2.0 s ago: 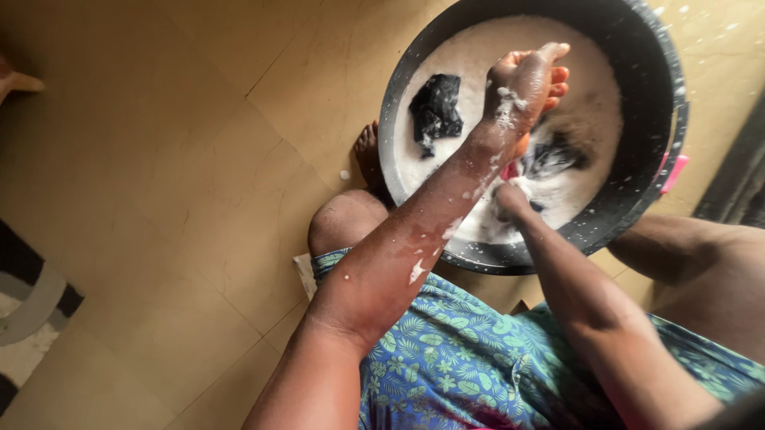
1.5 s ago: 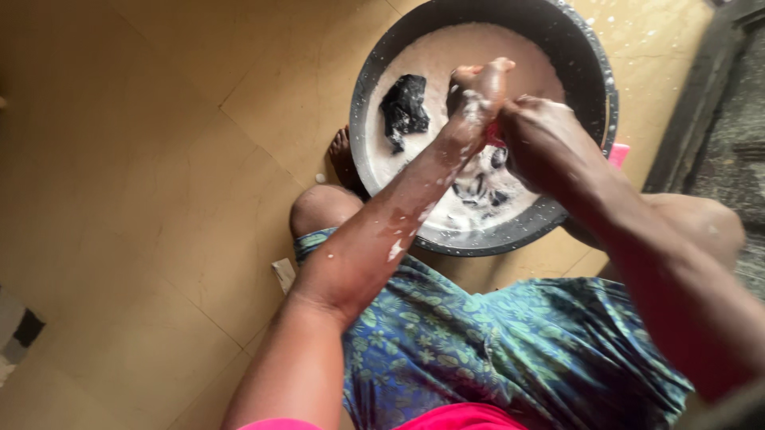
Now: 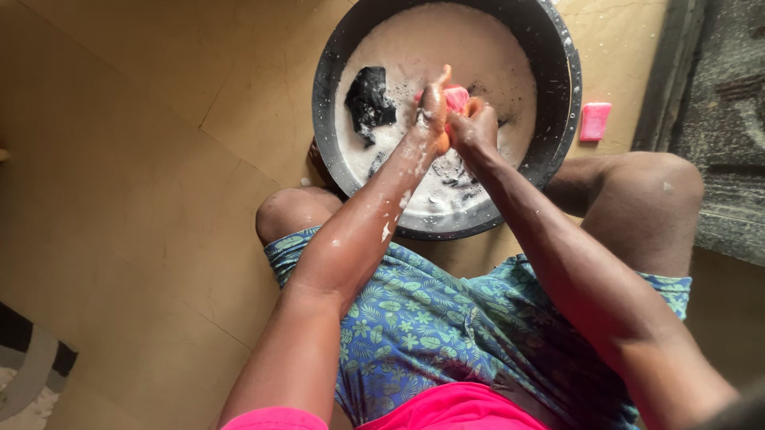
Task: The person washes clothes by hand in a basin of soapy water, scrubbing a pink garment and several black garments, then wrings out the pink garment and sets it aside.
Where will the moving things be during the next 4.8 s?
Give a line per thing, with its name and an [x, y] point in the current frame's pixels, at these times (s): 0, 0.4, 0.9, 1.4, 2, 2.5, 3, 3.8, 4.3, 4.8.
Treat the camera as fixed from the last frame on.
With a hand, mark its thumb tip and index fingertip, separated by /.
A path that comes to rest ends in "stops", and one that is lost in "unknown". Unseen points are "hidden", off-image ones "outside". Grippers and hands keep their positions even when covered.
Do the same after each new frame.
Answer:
pink garment: [455, 102] [450, 122] [448, 83] [468, 106] [454, 113] [465, 114] [469, 111] [445, 105] [445, 118] [446, 83]
left hand: [433, 72]/[458, 98] [435, 82]/[456, 99] [448, 89]/[467, 97] [438, 75]/[472, 95] [454, 82]/[465, 91] [457, 84]/[469, 93] [452, 74]/[472, 83] [393, 3]/[410, 12] outside [476, 73]/[480, 88]
right hand: [448, 115]/[451, 110] [445, 130]/[448, 133] [457, 105]/[465, 122] [462, 115]/[468, 109] [448, 108]/[457, 129] [469, 89]/[464, 113] [483, 63]/[498, 80] [426, 136]/[429, 116] [429, 153]/[435, 150] [477, 69]/[482, 78]

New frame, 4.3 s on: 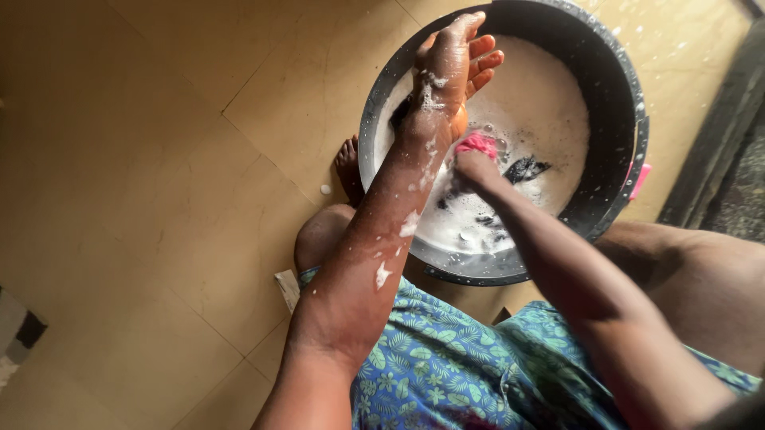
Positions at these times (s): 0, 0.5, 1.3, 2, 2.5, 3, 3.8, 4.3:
pink garment: [478, 146] [498, 120] [522, 133] [512, 172] [515, 143] [504, 148] [541, 157] [528, 165]
left hand: [478, 19]/[475, 25] [533, 115]/[530, 128] [534, 132]/[534, 148] [525, 128]/[526, 147] [522, 124]/[525, 145] [507, 119]/[512, 140] [551, 99]/[566, 131] [527, 114]/[537, 129]
right hand: [456, 179]/[463, 177] [540, 114]/[542, 124] [524, 133]/[541, 123] [524, 111]/[507, 137] [505, 135]/[509, 128] [500, 165]/[497, 163] [564, 145]/[551, 152] [524, 155]/[530, 148]

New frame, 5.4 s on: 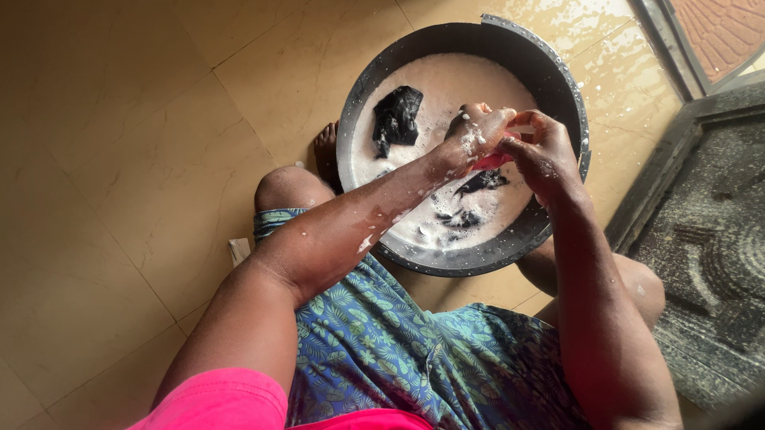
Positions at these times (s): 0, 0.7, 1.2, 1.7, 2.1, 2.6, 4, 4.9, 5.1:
pink garment: [496, 155] [496, 156] [497, 156] [513, 137] [517, 121] [529, 100] [457, 130] [468, 151] [497, 147]
left hand: [510, 112]/[508, 123] [511, 111]/[508, 123] [512, 112]/[511, 124] [514, 108]/[521, 121] [525, 109]/[529, 125] [516, 98]/[517, 110] [480, 56]/[458, 55] [485, 33]/[470, 48] [485, 41]/[472, 55]
right hand: [495, 138]/[503, 125] [494, 138]/[503, 124] [495, 138]/[502, 125] [536, 118]/[536, 109] [556, 114]/[538, 76] [613, 109]/[586, 48] [464, 145]/[463, 144] [504, 162]/[504, 157] [511, 117]/[515, 108]

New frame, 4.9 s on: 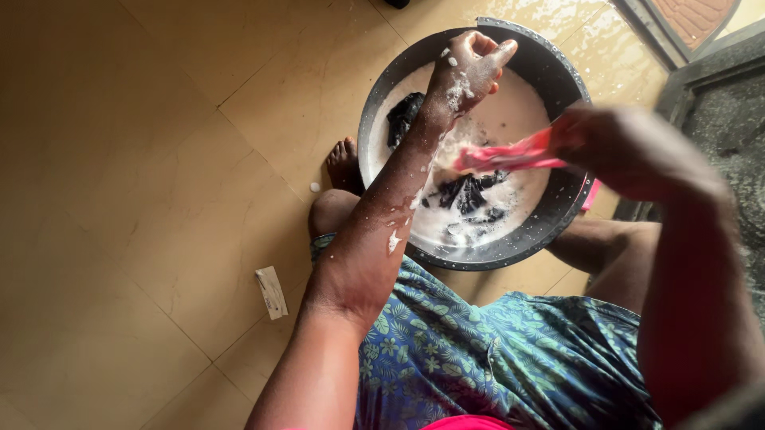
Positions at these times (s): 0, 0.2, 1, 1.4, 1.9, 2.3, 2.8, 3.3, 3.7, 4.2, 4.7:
pink garment: [514, 155] [550, 147] [474, 190] [566, 122] [578, 99] [551, 108] [511, 114] [566, 120] [555, 114] [535, 107] [531, 138]
left hand: [513, 44]/[496, 59] [512, 51]/[497, 65] [526, 58]/[509, 62] [559, 172]/[553, 157] [510, 158]/[501, 151] [504, 116]/[508, 129] [510, 78]/[517, 100] [580, 111]/[568, 125] [563, 96]/[556, 110] [569, 126]/[555, 129] [553, 151]/[545, 149]
right hand: [554, 160]/[551, 156] [562, 118]/[563, 108] [477, 170]/[472, 173] [616, 101]/[597, 111] outside/[727, 41] [717, 84]/[667, 76] [565, 128]/[556, 112] [577, 125]/[569, 98] [575, 104]/[561, 92] [554, 145]/[549, 107] [547, 138]/[549, 101]

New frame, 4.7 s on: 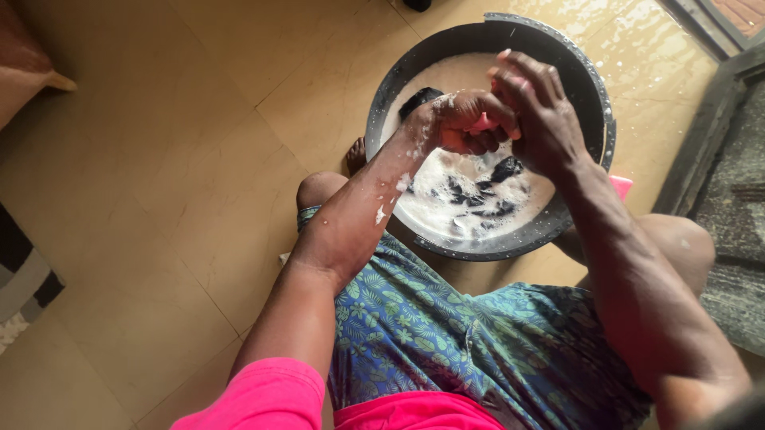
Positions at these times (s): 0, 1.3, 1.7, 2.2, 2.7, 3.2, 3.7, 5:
pink garment: [488, 117] [523, 139] [536, 108] [540, 95] [558, 123] [529, 136] hidden hidden
left hand: [511, 129]/[505, 128] [517, 140]/[525, 116] [530, 130]/[523, 106] [548, 111]/[551, 112] [559, 157]/[570, 165] [534, 148]/[517, 146] [557, 163]/[539, 173] [522, 142]/[510, 149]
right hand: [505, 117]/[495, 79] [523, 136]/[533, 118] [545, 93]/[546, 90] [597, 78]/[519, 75] [580, 87]/[565, 112] [560, 79]/[542, 96] [515, 132]/[506, 141] [515, 71]/[506, 95]

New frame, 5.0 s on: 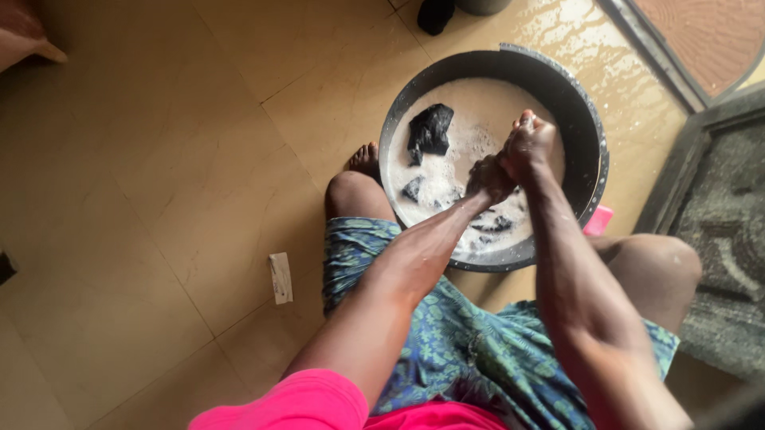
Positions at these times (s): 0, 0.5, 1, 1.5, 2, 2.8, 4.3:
pink garment: hidden [510, 179] [515, 181] [531, 123] [511, 111] [477, 107] outside
left hand: [523, 171]/[511, 177] [509, 182]/[501, 193] [510, 180]/[503, 190] [531, 146]/[520, 119] [515, 131]/[507, 122] [490, 107]/[487, 118] [502, 68]/[534, 93]
right hand: [524, 106]/[514, 126] [548, 146]/[540, 153] [537, 137]/[531, 148] [547, 116]/[532, 111] [529, 118]/[525, 114] [538, 110]/[538, 110] [502, 121]/[481, 120]

